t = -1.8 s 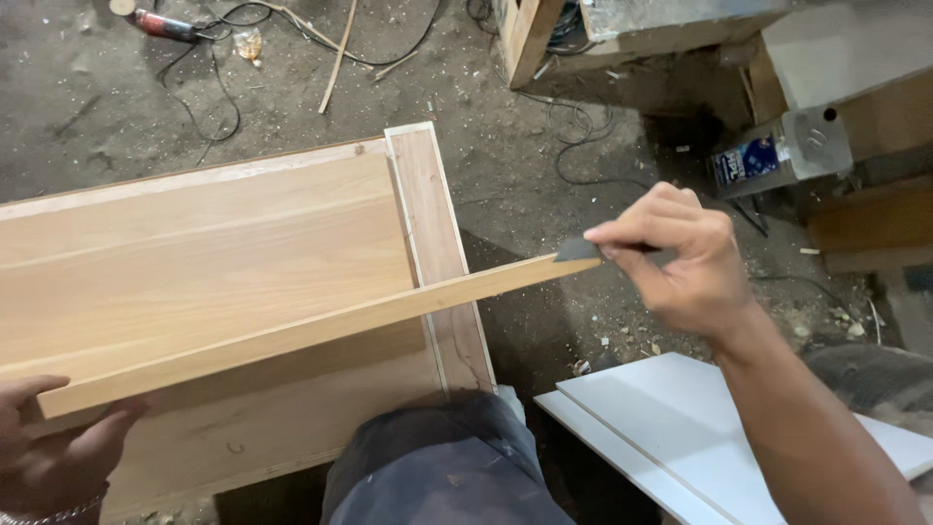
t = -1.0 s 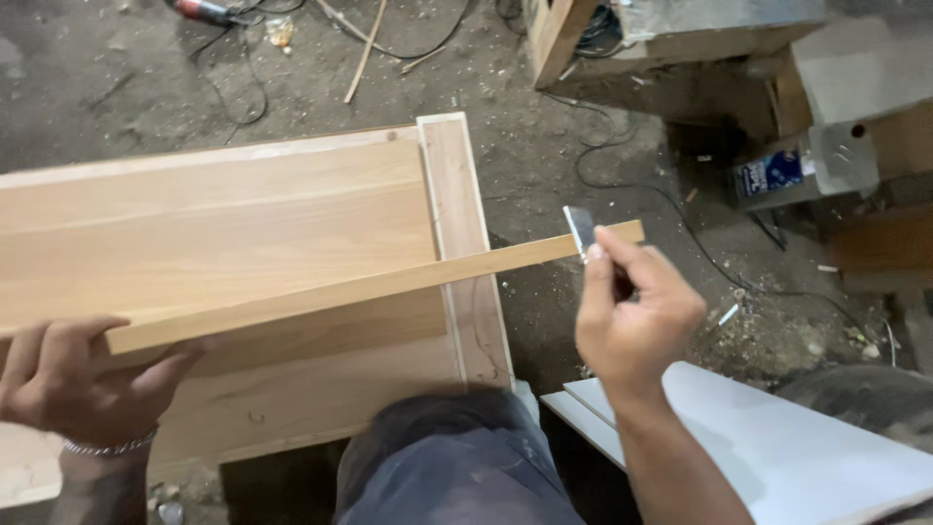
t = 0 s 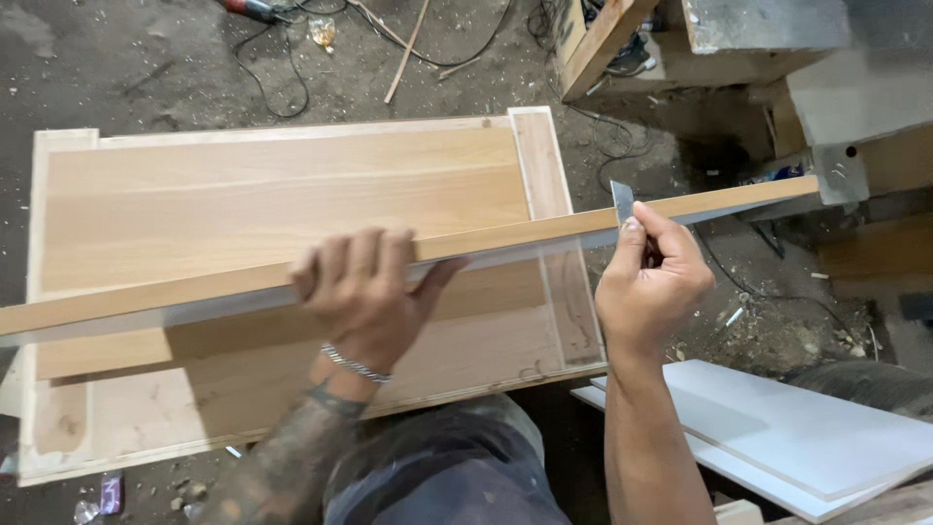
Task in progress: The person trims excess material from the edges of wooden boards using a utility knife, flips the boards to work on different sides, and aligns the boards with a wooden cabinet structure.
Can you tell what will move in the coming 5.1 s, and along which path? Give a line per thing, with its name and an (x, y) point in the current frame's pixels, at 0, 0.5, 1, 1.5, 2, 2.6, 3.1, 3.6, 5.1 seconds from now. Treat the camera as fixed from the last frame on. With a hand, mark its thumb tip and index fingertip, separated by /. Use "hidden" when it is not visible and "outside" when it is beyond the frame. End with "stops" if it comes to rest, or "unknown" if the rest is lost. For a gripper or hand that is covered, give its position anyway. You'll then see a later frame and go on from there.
wood-grain board with one white face: (415, 260) (348, 281) (362, 272) (339, 266) (201, 281) (192, 277) (160, 275) (90, 277) (31, 279)
steel utility knife blade: (627, 213) (576, 222) (508, 227) (243, 256) (234, 250) (373, 229) (104, 257) outside outside
left hand: (471, 261)/(399, 248) (351, 291)/(311, 268) outside (120, 321)/(97, 290) (64, 320)/(51, 299) (36, 331)/(23, 302) (51, 328)/(27, 295) (21, 324)/(7, 301) (4, 326)/outside
right hand: (637, 222)/(634, 207) (583, 233)/(577, 217) (520, 239)/(516, 221) (258, 266)/(246, 247) (246, 267)/(239, 248) (375, 242)/(383, 224) (112, 269)/(103, 248) outside outside

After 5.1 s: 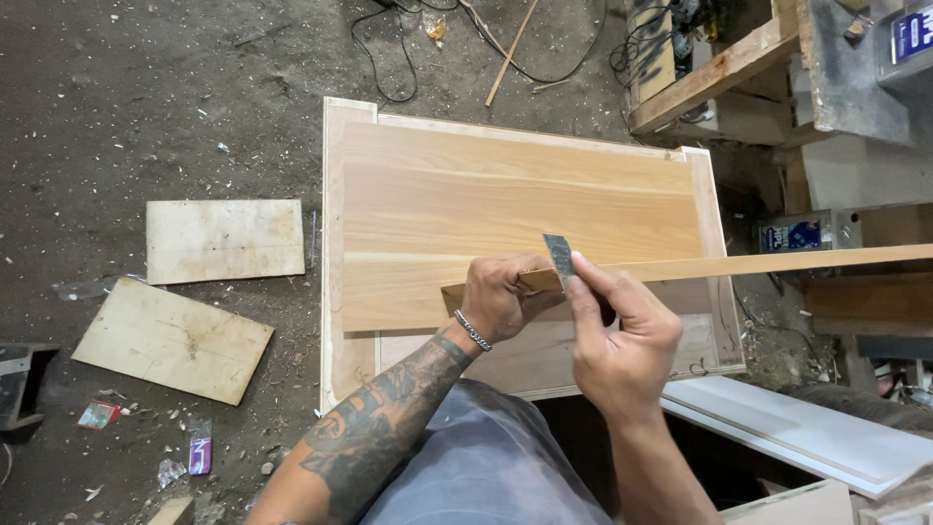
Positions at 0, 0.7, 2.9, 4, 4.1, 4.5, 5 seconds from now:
wood-grain board with one white face: (714, 268) (706, 278) (762, 309) (639, 249) (629, 248) (679, 231) (669, 237)
steel utility knife blade: (564, 268) (579, 286) (730, 221) (925, 284) (926, 279) (856, 235) (864, 208)
left hand: (572, 293)/(557, 284) (568, 305)/(559, 281) (212, 442)/(205, 395) (407, 274)/(385, 269) (400, 277)/(369, 279) (405, 295)/(385, 292) (458, 198)/(428, 258)
right hand: (574, 275)/(573, 255) (589, 299)/(598, 277) (733, 231)/(726, 232) (911, 270)/(900, 277) (914, 264)/(899, 271) (814, 245)/(812, 245) (836, 250)/(826, 227)

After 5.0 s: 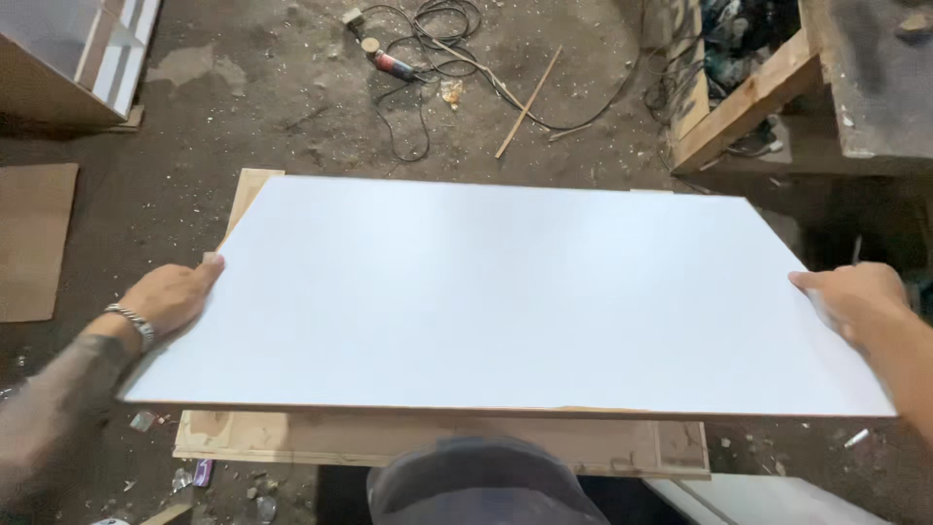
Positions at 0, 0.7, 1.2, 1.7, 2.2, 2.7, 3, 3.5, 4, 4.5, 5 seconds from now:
wood-grain board with one white face: (507, 292) (494, 329) (485, 301) (452, 283) (459, 279) (507, 272) (516, 267) (551, 252) (547, 263) stops
steel utility knife blade: (856, 257) hidden hidden (882, 207) (885, 187) (832, 212) outside (833, 204) (804, 198) (801, 199) (865, 198)
left hand: (221, 253)/(209, 306) (159, 286)/(225, 313) (72, 295)/(154, 242) (169, 255)/(148, 242) (156, 273)/(152, 280) (552, 257)/(502, 185) (592, 265)/(544, 258) (587, 265)/(542, 259) (579, 270)/(545, 263) (586, 272)/(551, 263) (584, 273)/(554, 267)

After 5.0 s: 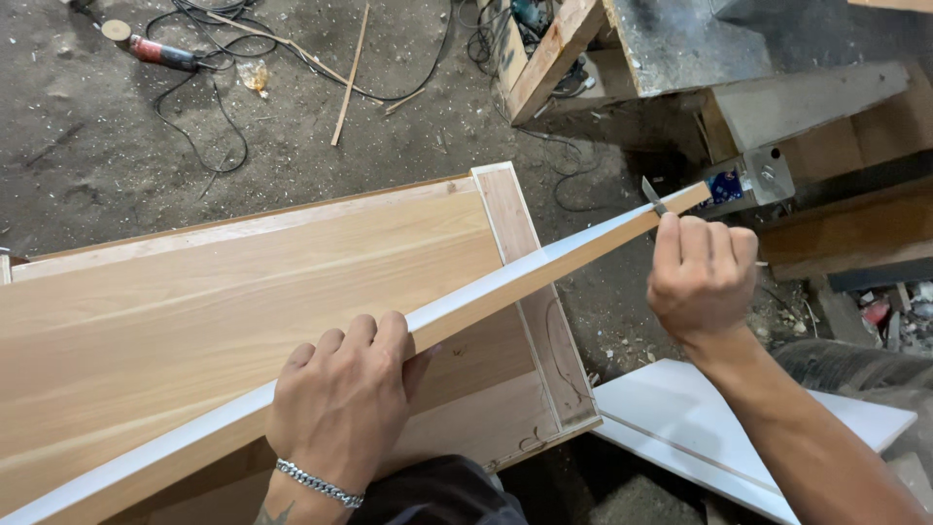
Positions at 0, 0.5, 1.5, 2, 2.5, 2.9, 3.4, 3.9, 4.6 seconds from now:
wood-grain board with one white face: (379, 347) (380, 346) (409, 341) (423, 328) (425, 327) (423, 328) (428, 323) (422, 329) (414, 338)
steel utility knife blade: (656, 201) (674, 194) (730, 166) (679, 167) (682, 170) (682, 173) (696, 175) (711, 178) (696, 180)
left hand: (420, 345)/(384, 352) (417, 348)/(382, 353) (427, 330)/(361, 349) (407, 335)/(335, 360) (402, 337)/(329, 359) (402, 337)/(329, 359) (414, 337)/(343, 361) (414, 333)/(341, 356) (415, 335)/(343, 352)
right hand: (663, 225)/(668, 222) (712, 217)/(699, 220) (749, 167)/(738, 160) (693, 161)/(681, 157) (694, 158)/(681, 162) (694, 161)/(682, 166) (748, 226)/(733, 208) (731, 185)/(724, 168) (711, 186)/(706, 170)

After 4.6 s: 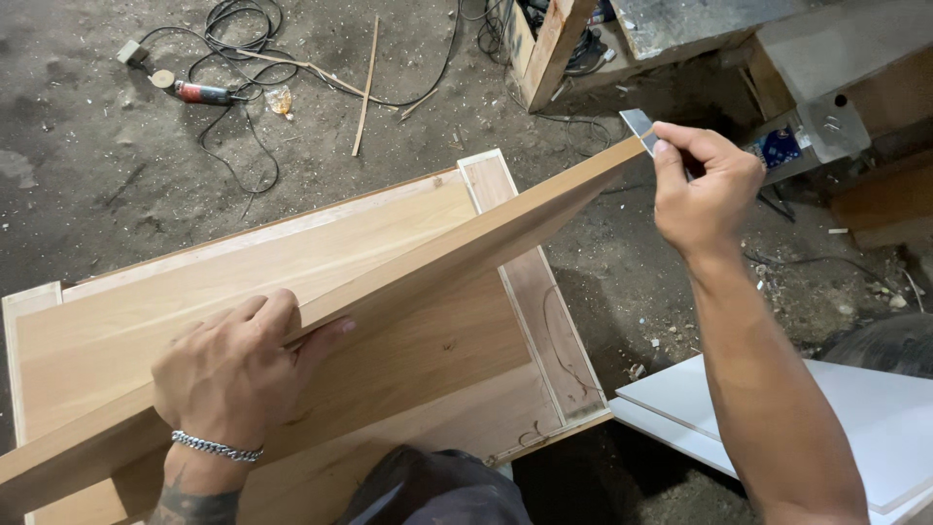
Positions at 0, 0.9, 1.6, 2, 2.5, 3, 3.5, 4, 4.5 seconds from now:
wood-grain board with one white face: (350, 328) (343, 323) (308, 354) (278, 362) (241, 387) (205, 405) (108, 460) outside outside
steel utility knife blade: (646, 136) (627, 132) (510, 191) (442, 222) (331, 277) (243, 327) outside outside outside
left hand: (350, 325)/(276, 344) (351, 321)/(279, 340) (351, 321)/(284, 323) (352, 319)/(303, 312) (78, 461)/outside outside outside outside outside
right hand: (663, 140)/(655, 123) (640, 146)/(628, 132) (530, 200)/(516, 184) (463, 231)/(448, 214) (353, 290)/(338, 275) (257, 340)/(248, 322) (5, 471)/outside outside outside

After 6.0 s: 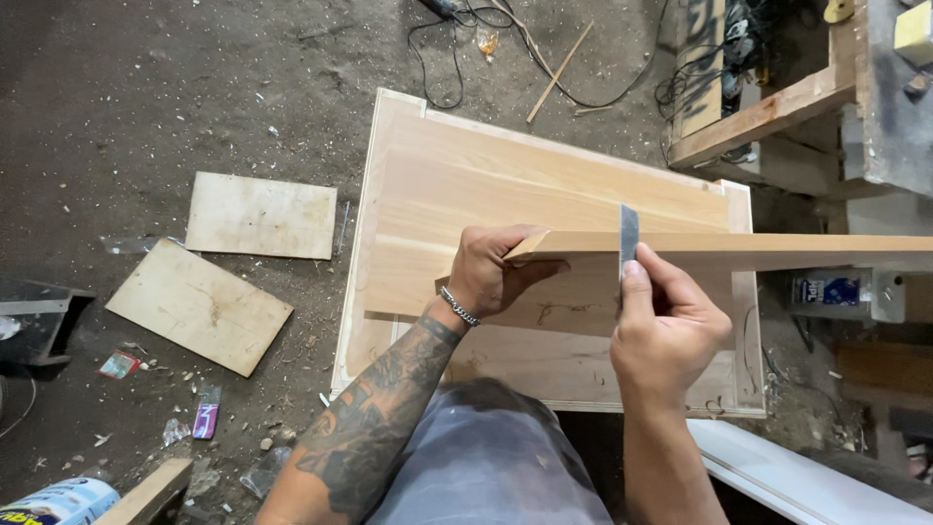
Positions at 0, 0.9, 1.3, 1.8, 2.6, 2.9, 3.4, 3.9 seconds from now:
wood-grain board with one white face: (707, 274) (679, 279) (689, 278) (725, 282) (749, 318) (744, 342) (701, 367) (626, 342)
steel utility knife blade: (628, 248) (454, 314) (574, 247) (532, 346) (830, 215) (799, 350) (850, 441) (698, 416)
left hand: (562, 266)/(558, 247) (550, 261)/(547, 265) (569, 270)/(564, 252) (558, 270)/(557, 258) (329, 385)/(303, 360) (456, 339)/(497, 333) (466, 383)/(474, 409) (431, 348)/(410, 378)
right hand: (632, 260)/(640, 244) (487, 328)/(487, 290) (588, 260)/(585, 243) (561, 352)/(554, 317) (839, 242)/(833, 239) (798, 363)/(800, 367) (829, 454)/(825, 445) (693, 415)/(686, 418)

